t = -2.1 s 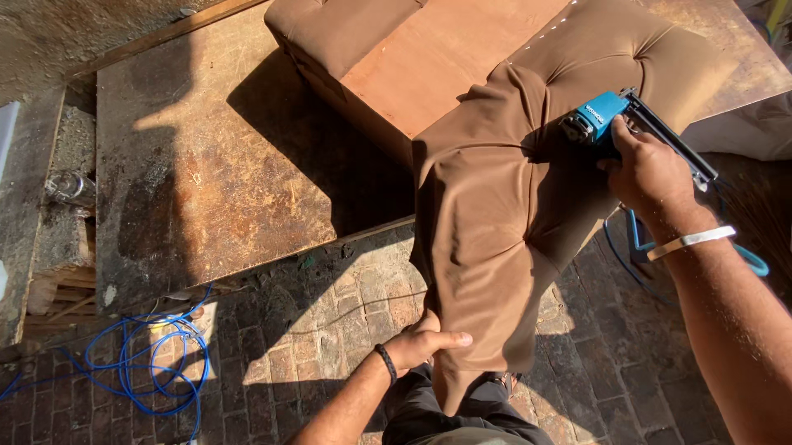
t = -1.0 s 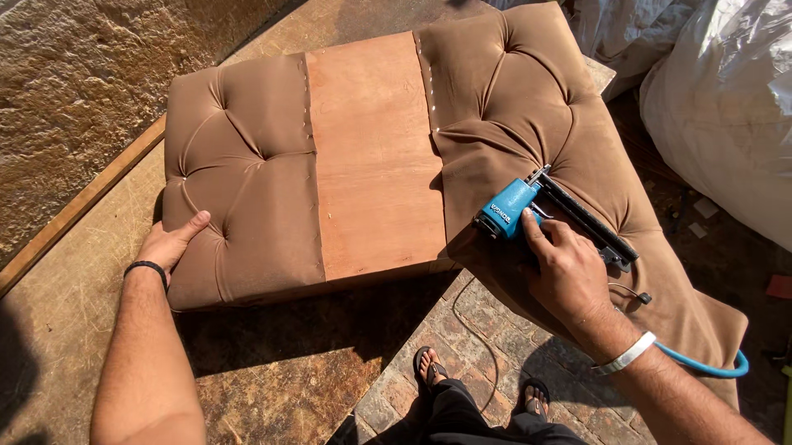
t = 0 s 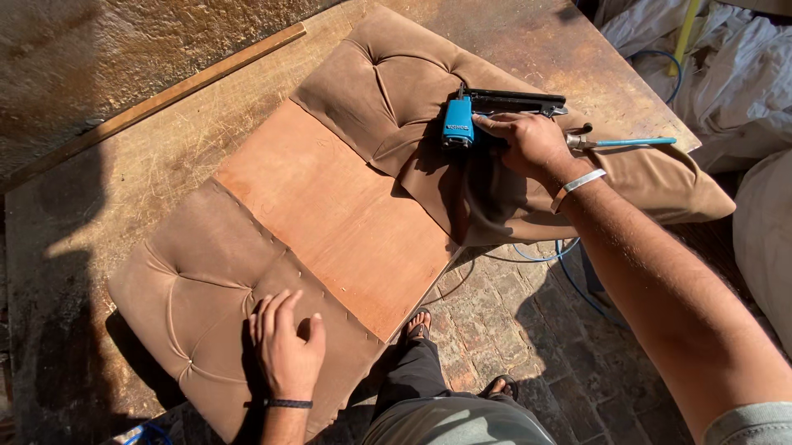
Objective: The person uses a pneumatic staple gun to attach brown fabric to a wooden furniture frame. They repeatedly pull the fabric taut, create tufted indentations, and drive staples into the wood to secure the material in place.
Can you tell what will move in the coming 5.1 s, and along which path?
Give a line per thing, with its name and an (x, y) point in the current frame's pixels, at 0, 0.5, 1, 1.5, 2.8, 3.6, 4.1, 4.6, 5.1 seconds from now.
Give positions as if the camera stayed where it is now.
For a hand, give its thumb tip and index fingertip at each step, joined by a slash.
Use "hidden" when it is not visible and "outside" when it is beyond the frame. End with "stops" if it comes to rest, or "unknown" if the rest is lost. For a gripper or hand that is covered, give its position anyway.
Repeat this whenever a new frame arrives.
left hand: (313, 319)/(296, 298) (473, 245)/(466, 232) (476, 241)/(477, 230) (497, 247)/(483, 252) (482, 242)/(476, 166) (453, 248)/(482, 234) (459, 273)/(478, 272) (482, 251)/(493, 179) (470, 239)/(481, 177)
right hand: (492, 151)/(471, 117) (476, 270)/(492, 232) (498, 241)/(509, 229) (510, 263)/(510, 262) (493, 258)/(500, 260) (495, 269)/(495, 255) (493, 277)/(490, 274) (489, 242)/(484, 243) (484, 234)/(477, 238)

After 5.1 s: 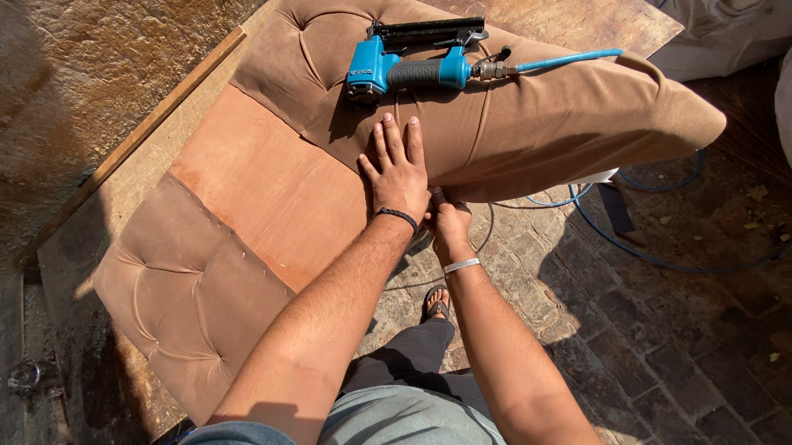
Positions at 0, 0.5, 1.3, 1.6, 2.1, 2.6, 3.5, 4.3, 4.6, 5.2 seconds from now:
blue pneumatic staple gun: (410, 62) (410, 56) (471, 252) (451, 247) (450, 250) (449, 253) (447, 105) (441, 128) stops
left hand: (423, 188)/(408, 116) (430, 187)/(410, 116) (432, 189)/(414, 120) (428, 188)/(413, 124) (412, 175)/(414, 124) (414, 216)/(414, 142) (391, 199)/(396, 190) (410, 200)/(401, 197) (389, 215)/(397, 198) (397, 219)/(397, 221)
right hand: (430, 178)/(427, 184) (398, 84)/(390, 15) (454, 255)/(456, 257) (439, 241)/(435, 237) (436, 249)/(431, 236) (437, 257)/(427, 242) (443, 129)/(424, 80) (408, 233)/(423, 214) (408, 215)/(415, 212) (411, 236)/(409, 229)

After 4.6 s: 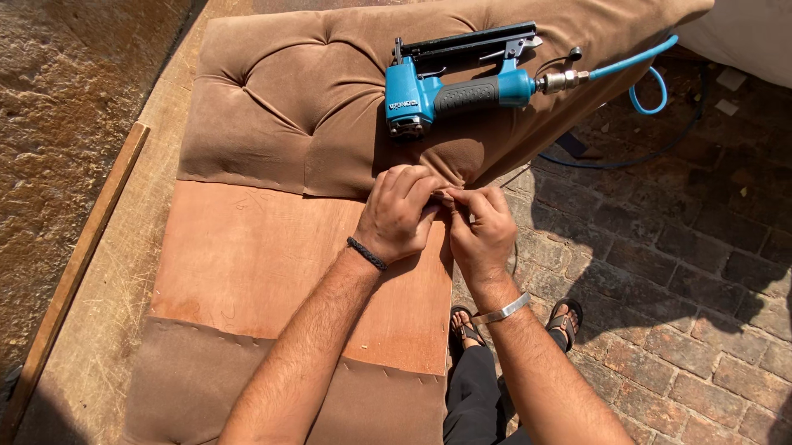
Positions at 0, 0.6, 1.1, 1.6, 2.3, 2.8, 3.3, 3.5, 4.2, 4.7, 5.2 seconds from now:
blue pneumatic staple gun: (457, 84) (457, 84) (457, 84) (457, 84) (457, 84) (448, 79) (506, 172) (499, 178) (524, 196) (521, 223) (505, 222)
left hand: (434, 205)/(438, 183) (441, 207)/(443, 209) (444, 197)/(445, 200) (470, 203)/(454, 202) (458, 215)/(447, 220) (430, 229)/(434, 227) (441, 216)/(438, 216) (445, 219)/(441, 217) (444, 211)/(440, 216) (421, 216)/(429, 216) (397, 226)/(412, 219)
right hand: (448, 198)/(454, 191) (464, 216)/(462, 208) (469, 216)/(475, 199) (464, 214)/(465, 205) (473, 219)/(469, 214) (441, 138)/(441, 51) (507, 194)/(540, 186) (502, 200)/(532, 195) (514, 216)/(544, 215) (518, 224)/(519, 228) (499, 230)/(480, 232)

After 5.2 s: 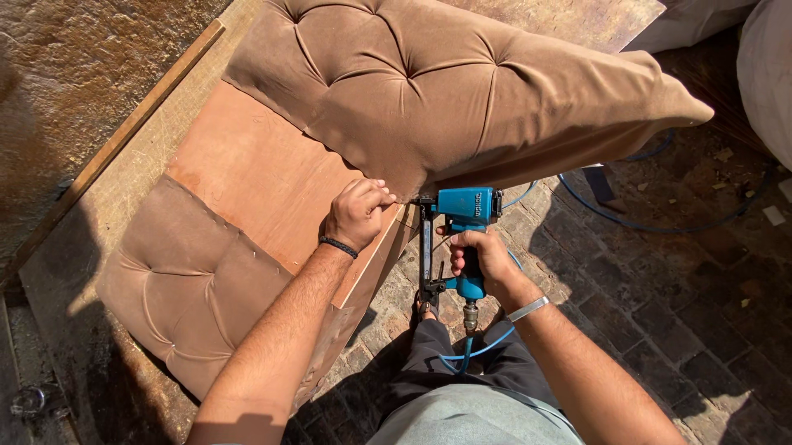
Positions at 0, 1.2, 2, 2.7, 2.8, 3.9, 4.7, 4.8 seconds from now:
blue pneumatic staple gun: (460, 235) (456, 196) (476, 232) (400, 212) (360, 199) outside (9, 428) outside
left hand: (374, 200)/(388, 200) (401, 202)/(403, 202) (372, 147)/(365, 149) (339, 225)/(340, 209) (333, 241)/(329, 213) outside outside outside
right hand: (455, 239)/(442, 234) (434, 208)/(452, 215) (453, 230)/(469, 249) (382, 224)/(395, 226) (349, 213)/(360, 211) outside (14, 409)/(7, 419) (1, 417)/outside

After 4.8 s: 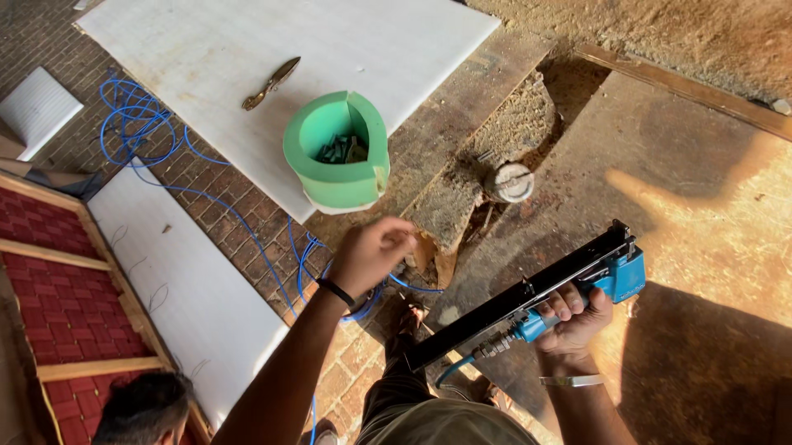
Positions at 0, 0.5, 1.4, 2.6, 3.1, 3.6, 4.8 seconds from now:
blue pneumatic staple gun: (572, 287) (487, 250) (453, 256) outside outside outside hidden
left hand: (414, 242)/(410, 229) (343, 157)/(355, 157) (345, 132)/(348, 130) outside outside outside outside
right hand: (601, 293)/(579, 281) (517, 270)/(502, 260) (480, 264)/(465, 255) outside outside outside outside

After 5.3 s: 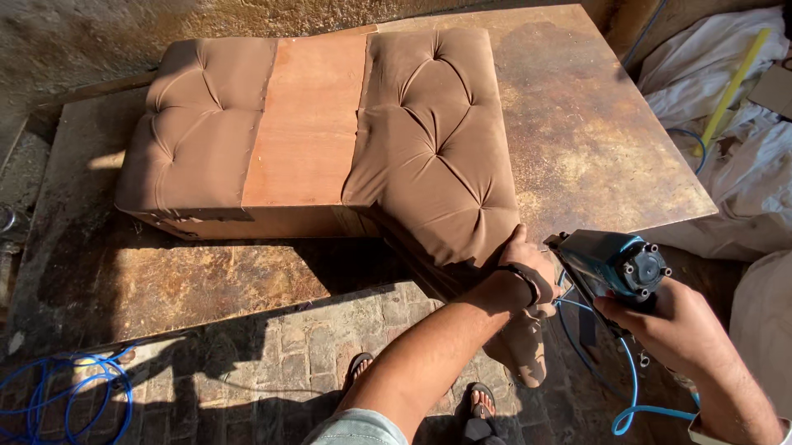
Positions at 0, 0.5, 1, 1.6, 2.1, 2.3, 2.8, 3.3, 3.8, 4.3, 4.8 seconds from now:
blue pneumatic staple gun: (610, 274) (509, 222) (307, 162) (286, 159) (286, 159) (287, 156) (296, 150) (277, 161) (234, 177) (203, 201) (205, 196)
wooden furniture frame with brown tufted fabric: (340, 136) (307, 175) (285, 177) stops
left hand: (546, 290)/(538, 284) outside (342, 291)/(311, 253) (319, 261)/(284, 241) (334, 254)/(303, 231) (333, 245)/(298, 219) (330, 230)/(301, 208) (337, 225)/(307, 204) (341, 224)/(314, 214) (341, 220)/(305, 198) (342, 222)/(309, 200)
right hand: (596, 303)/(615, 300) (525, 254)/(538, 245) (316, 185)/(312, 163) (303, 259)/(279, 226) (305, 242)/(262, 214) (314, 187)/(310, 171) (336, 138)/(314, 138) (311, 151)/(307, 152) (269, 160)/(264, 167) (240, 177)/(238, 194) (247, 169)/(233, 192)

